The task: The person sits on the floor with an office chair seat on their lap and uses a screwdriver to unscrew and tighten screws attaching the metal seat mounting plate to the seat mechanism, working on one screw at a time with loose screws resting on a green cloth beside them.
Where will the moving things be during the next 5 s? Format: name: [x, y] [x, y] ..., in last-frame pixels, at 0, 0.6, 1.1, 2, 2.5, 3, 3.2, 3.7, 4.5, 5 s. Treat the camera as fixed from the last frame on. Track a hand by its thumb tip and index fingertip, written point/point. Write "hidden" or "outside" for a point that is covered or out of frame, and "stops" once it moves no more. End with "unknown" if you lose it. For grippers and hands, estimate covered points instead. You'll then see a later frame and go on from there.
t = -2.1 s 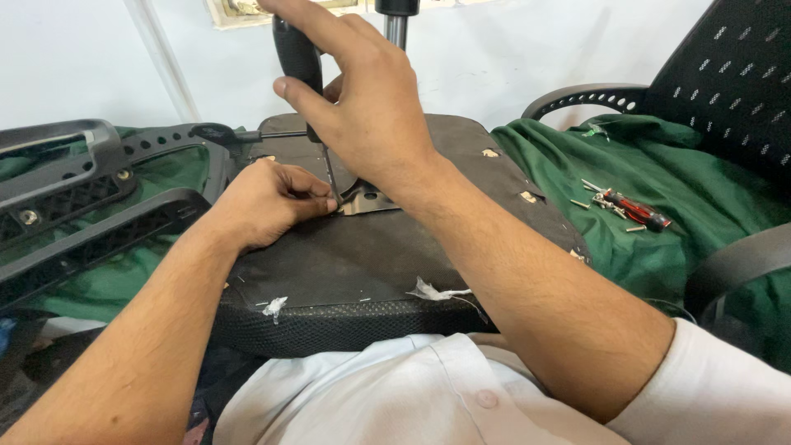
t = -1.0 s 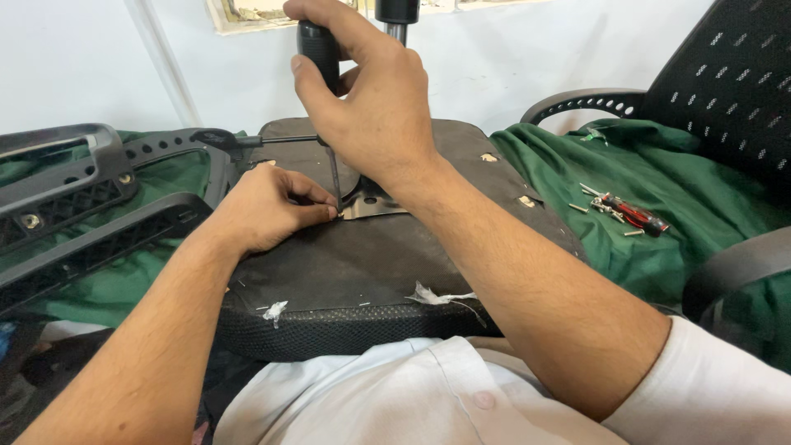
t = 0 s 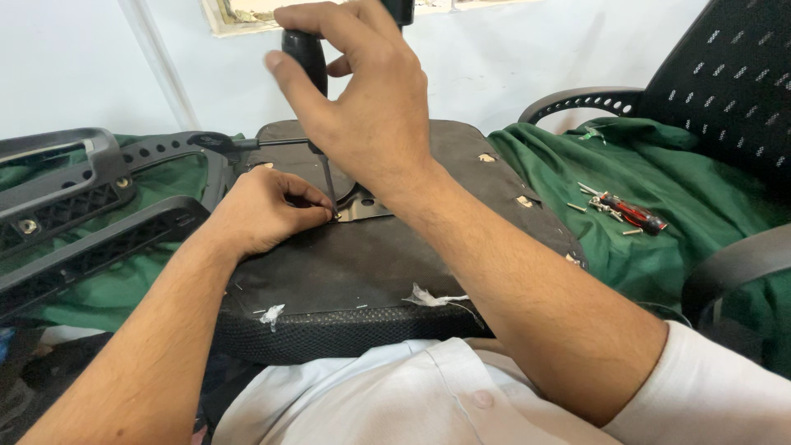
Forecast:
right hand: [277, 59]/[280, 18] [278, 56]/[278, 18] [289, 57]/[281, 18] [283, 68]/[287, 29] [274, 68]/[280, 15] [289, 63]/[283, 14] [280, 68]/[284, 14] [275, 63]/[292, 13] [302, 74]/[295, 18] [296, 58]/outside

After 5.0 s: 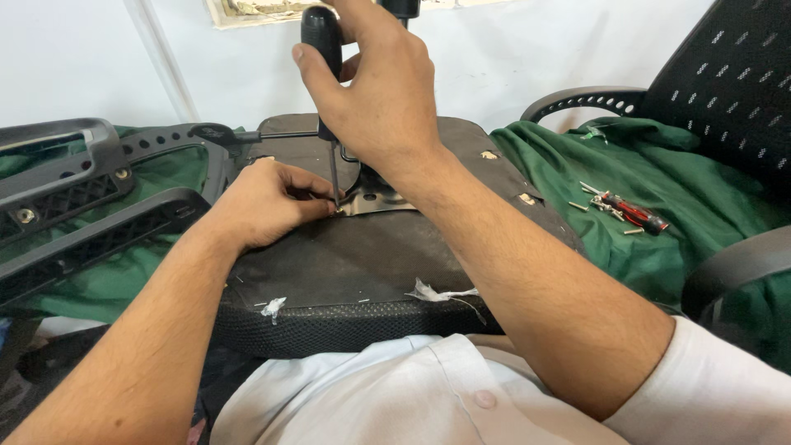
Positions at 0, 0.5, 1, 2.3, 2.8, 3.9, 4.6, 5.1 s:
right hand: [302, 50]/outside [286, 43]/[295, 4] [270, 58]/[293, 21] [270, 53]/[288, 11] [280, 53]/[284, 17] [290, 50]/[290, 3] [313, 44]/outside [319, 50]/[307, 0]

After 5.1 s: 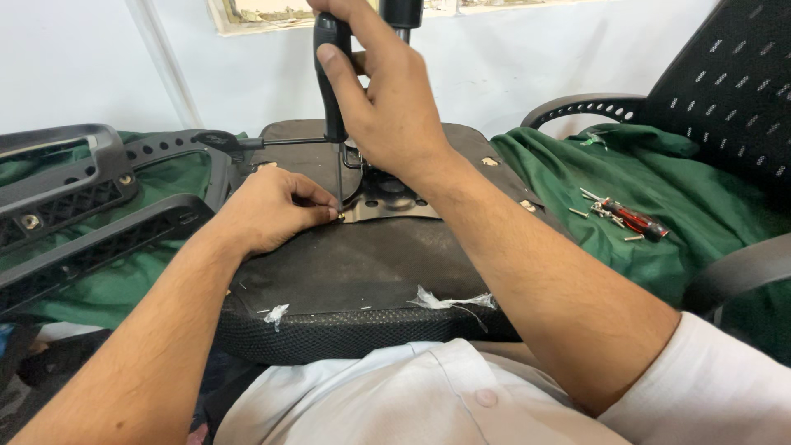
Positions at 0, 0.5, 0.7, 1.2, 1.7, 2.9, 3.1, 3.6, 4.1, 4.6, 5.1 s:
black-handled screwdriver: [334, 103] [345, 106] [351, 104] [341, 112] [331, 114] stops
right hand: [327, 57]/[315, 9] [309, 54]/[330, 17] [314, 51]/[341, 11] [294, 66]/[317, 34] [279, 74]/[295, 27] [284, 68]/[295, 31] [292, 62]/[300, 24] [279, 69]/[283, 30] [298, 60]/[291, 23] [298, 57]/[291, 20] [291, 62]/[296, 18]

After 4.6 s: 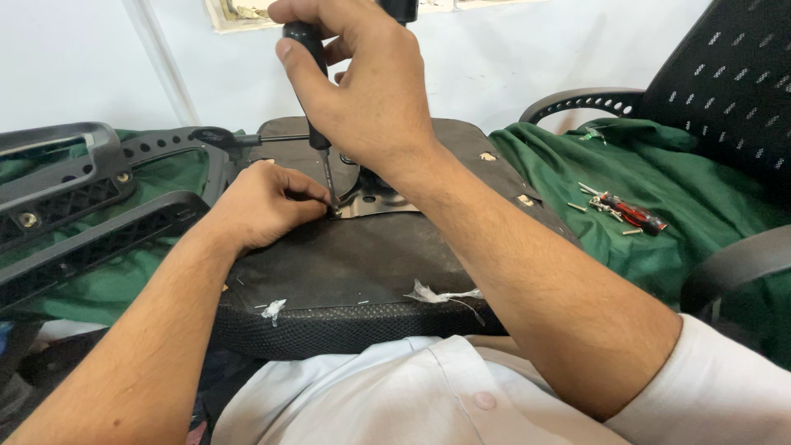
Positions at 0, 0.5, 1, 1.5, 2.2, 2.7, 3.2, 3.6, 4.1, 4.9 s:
black-handled screwdriver: [314, 106] [318, 107] [309, 107] [310, 109] [313, 106] [316, 107] [320, 103] [315, 102] [308, 107] [333, 100]
right hand: [286, 48]/[278, 10] [279, 53]/[283, 8] [274, 59]/[274, 18] [272, 63]/[271, 17] [277, 62]/[271, 12] [277, 46]/[272, 10] [289, 52]/[290, 8] [276, 48]/[280, 8] [263, 77]/[272, 24] [329, 55]/[332, 9]

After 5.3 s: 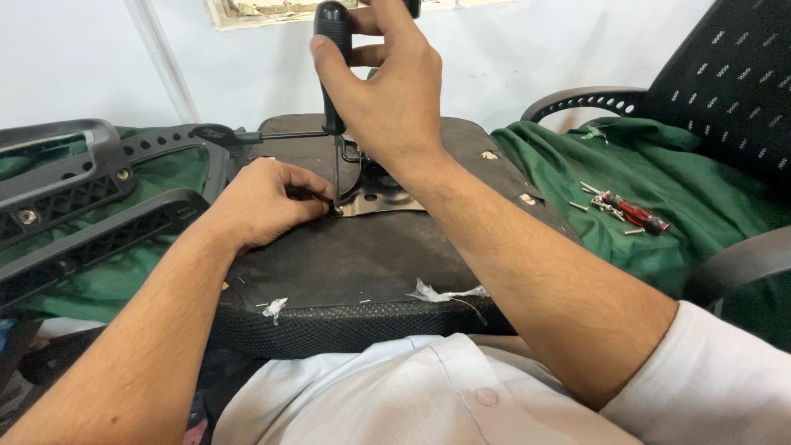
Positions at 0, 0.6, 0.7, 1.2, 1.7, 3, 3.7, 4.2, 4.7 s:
left hand: [323, 211]/[331, 197] [323, 210]/[331, 196] [322, 211]/[332, 195] [321, 210]/[332, 197] [323, 210]/[331, 196] [325, 212]/[332, 198] [338, 208]/[333, 204] [341, 209]/[332, 207] [330, 209]/[331, 198]
right hand: [325, 54]/[341, 9] [286, 41]/outside [291, 40]/outside [307, 43]/outside [313, 40]/outside [311, 52]/outside [307, 57]/[326, 12] [307, 48]/outside [318, 51]/outside

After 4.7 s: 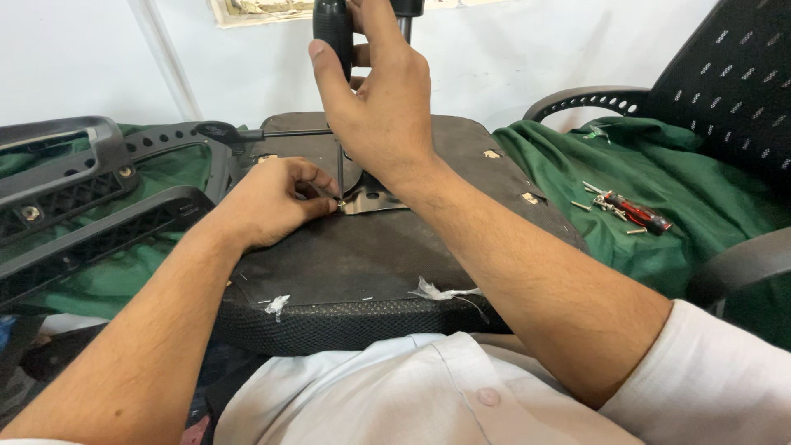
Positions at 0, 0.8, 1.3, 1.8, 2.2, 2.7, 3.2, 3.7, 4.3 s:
black-handled screwdriver: [336, 91] [329, 94] [329, 94] [338, 99] [343, 102] [370, 93] [375, 94] [383, 98] [381, 99]
right hand: [319, 50]/outside [293, 61]/outside [297, 67]/[309, 6] [300, 54]/outside [313, 73]/[322, 9] [355, 46]/outside [357, 46]/outside [369, 44]/[415, 7] [367, 46]/[414, 10]

